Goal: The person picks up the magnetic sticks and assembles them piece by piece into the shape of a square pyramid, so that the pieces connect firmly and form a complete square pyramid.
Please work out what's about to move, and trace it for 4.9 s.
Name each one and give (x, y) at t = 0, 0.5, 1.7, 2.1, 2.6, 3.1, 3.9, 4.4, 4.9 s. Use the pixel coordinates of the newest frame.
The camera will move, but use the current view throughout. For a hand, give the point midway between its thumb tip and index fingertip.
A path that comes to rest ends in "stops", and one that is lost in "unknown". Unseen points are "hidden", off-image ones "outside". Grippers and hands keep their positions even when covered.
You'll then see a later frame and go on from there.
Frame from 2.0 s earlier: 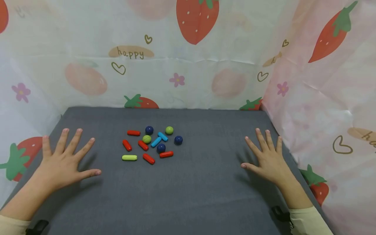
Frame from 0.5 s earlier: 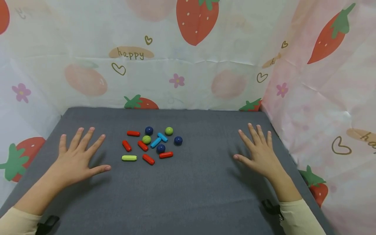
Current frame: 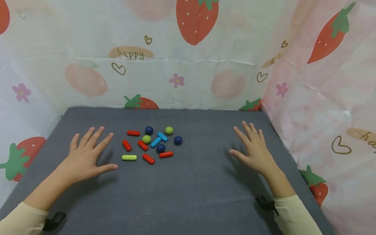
red magnetic stick: (149, 159) (149, 159) (149, 159) (149, 159) (149, 159) (148, 160) (149, 159) (149, 155) (160, 146)
left hand: (118, 148) (130, 149) (148, 155) (151, 155) (152, 157) (152, 158) (152, 159) (154, 156) (163, 147)
right hand: (227, 139) (219, 136) (198, 133) (191, 133) (185, 134) (180, 135) (176, 138) stops

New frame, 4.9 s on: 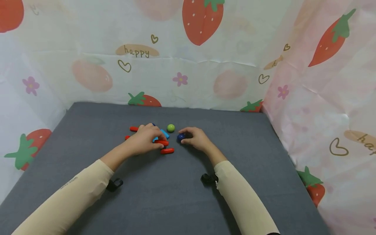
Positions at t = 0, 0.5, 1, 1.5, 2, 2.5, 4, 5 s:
red magnetic stick: (162, 142) (174, 140) (180, 141) (184, 143) (186, 143) (186, 143) (185, 143) (192, 143)
dark blue magnetic ball: (181, 138) (189, 139) (196, 143) (196, 144) (195, 144) (195, 144) (195, 144) (202, 143)
dark blue magnetic ball: hidden hidden hidden hidden hidden hidden (163, 144) (174, 140)
left hand: (165, 143) (175, 140) (182, 141) (185, 142) (187, 143) (185, 141) (164, 142) (175, 140)
right hand: (178, 136) (186, 136) (192, 140) (192, 141) (191, 141) (191, 142) (191, 142) (198, 141)

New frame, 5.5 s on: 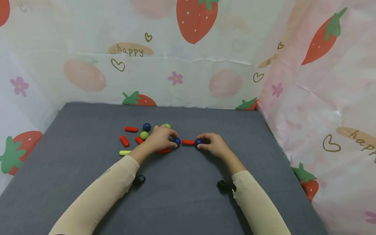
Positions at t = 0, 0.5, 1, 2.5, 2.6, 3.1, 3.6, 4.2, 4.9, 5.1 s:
red magnetic stick: (189, 142) (189, 143) (189, 144) (188, 147) (189, 147) (189, 147) stops
dark blue magnetic ball: (199, 142) (198, 143) (199, 145) (198, 152) (198, 152) (198, 154) (198, 157) (196, 158) stops
dark blue magnetic ball: (177, 142) (179, 143) (179, 143) (181, 143) (181, 143) (183, 142) (185, 143) stops
red magnetic stick: (164, 151) (164, 151) (164, 151) (164, 151) (164, 151) (164, 151) (164, 150) (165, 149) (175, 144) (177, 143)
left hand: (177, 141) (179, 141) (179, 141) (179, 141) (178, 140) (168, 145) (164, 148) (165, 148) (175, 142) (177, 142)
right hand: (194, 140) (194, 140) (193, 142) (186, 145) (186, 145) stops

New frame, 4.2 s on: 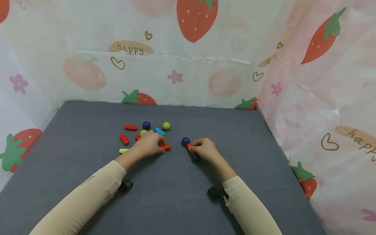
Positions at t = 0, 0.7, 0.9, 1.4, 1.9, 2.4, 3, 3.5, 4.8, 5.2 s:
red magnetic stick: (164, 148) (175, 142) (177, 142) (178, 141) (178, 142) (179, 142) (180, 142) stops
left hand: (165, 147) (175, 141) (176, 141) (178, 140) (178, 140) (178, 140) (179, 140) (180, 140) (169, 122) (168, 124)
right hand: (188, 145) (188, 146) (188, 146) (188, 146) (188, 146) (188, 136) (184, 137) (185, 138) (186, 137) (188, 137)

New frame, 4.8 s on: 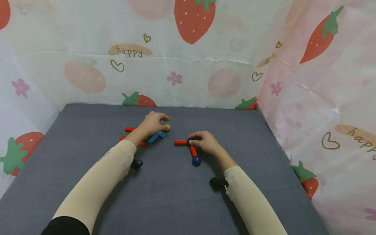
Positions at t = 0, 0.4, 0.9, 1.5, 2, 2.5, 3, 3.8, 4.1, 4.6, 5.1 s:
red magnetic stick: (181, 142) (182, 142) (182, 141) (183, 141) (182, 142) (183, 143) (182, 143) (182, 143) (182, 144) (186, 143) (190, 142)
lime green magnetic ball: (167, 127) (166, 127) (166, 128) (166, 131) (171, 139) (173, 144) (172, 144) (172, 144) (173, 144) (176, 141) (182, 138)
left hand: (169, 123) (168, 125) (168, 126) (167, 130) (172, 138) (174, 143) (174, 143) (174, 143) (174, 143) (169, 140) (158, 138)
right hand: (186, 138) (188, 138) (188, 138) (188, 138) (188, 138) (188, 138) (188, 138) (178, 140) (178, 142) (181, 140) (186, 140)

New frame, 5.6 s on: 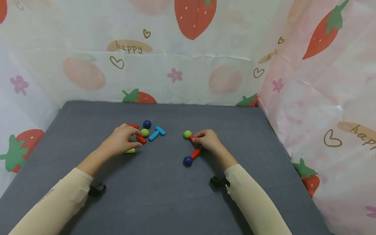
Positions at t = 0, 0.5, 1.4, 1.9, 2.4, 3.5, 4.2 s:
yellow-green magnetic stick: (129, 151) (127, 150) (135, 146) (156, 137) (171, 136) (182, 138) (182, 138)
left hand: (143, 140) (131, 147) (137, 146) (156, 137) (171, 135) (181, 137) (181, 138)

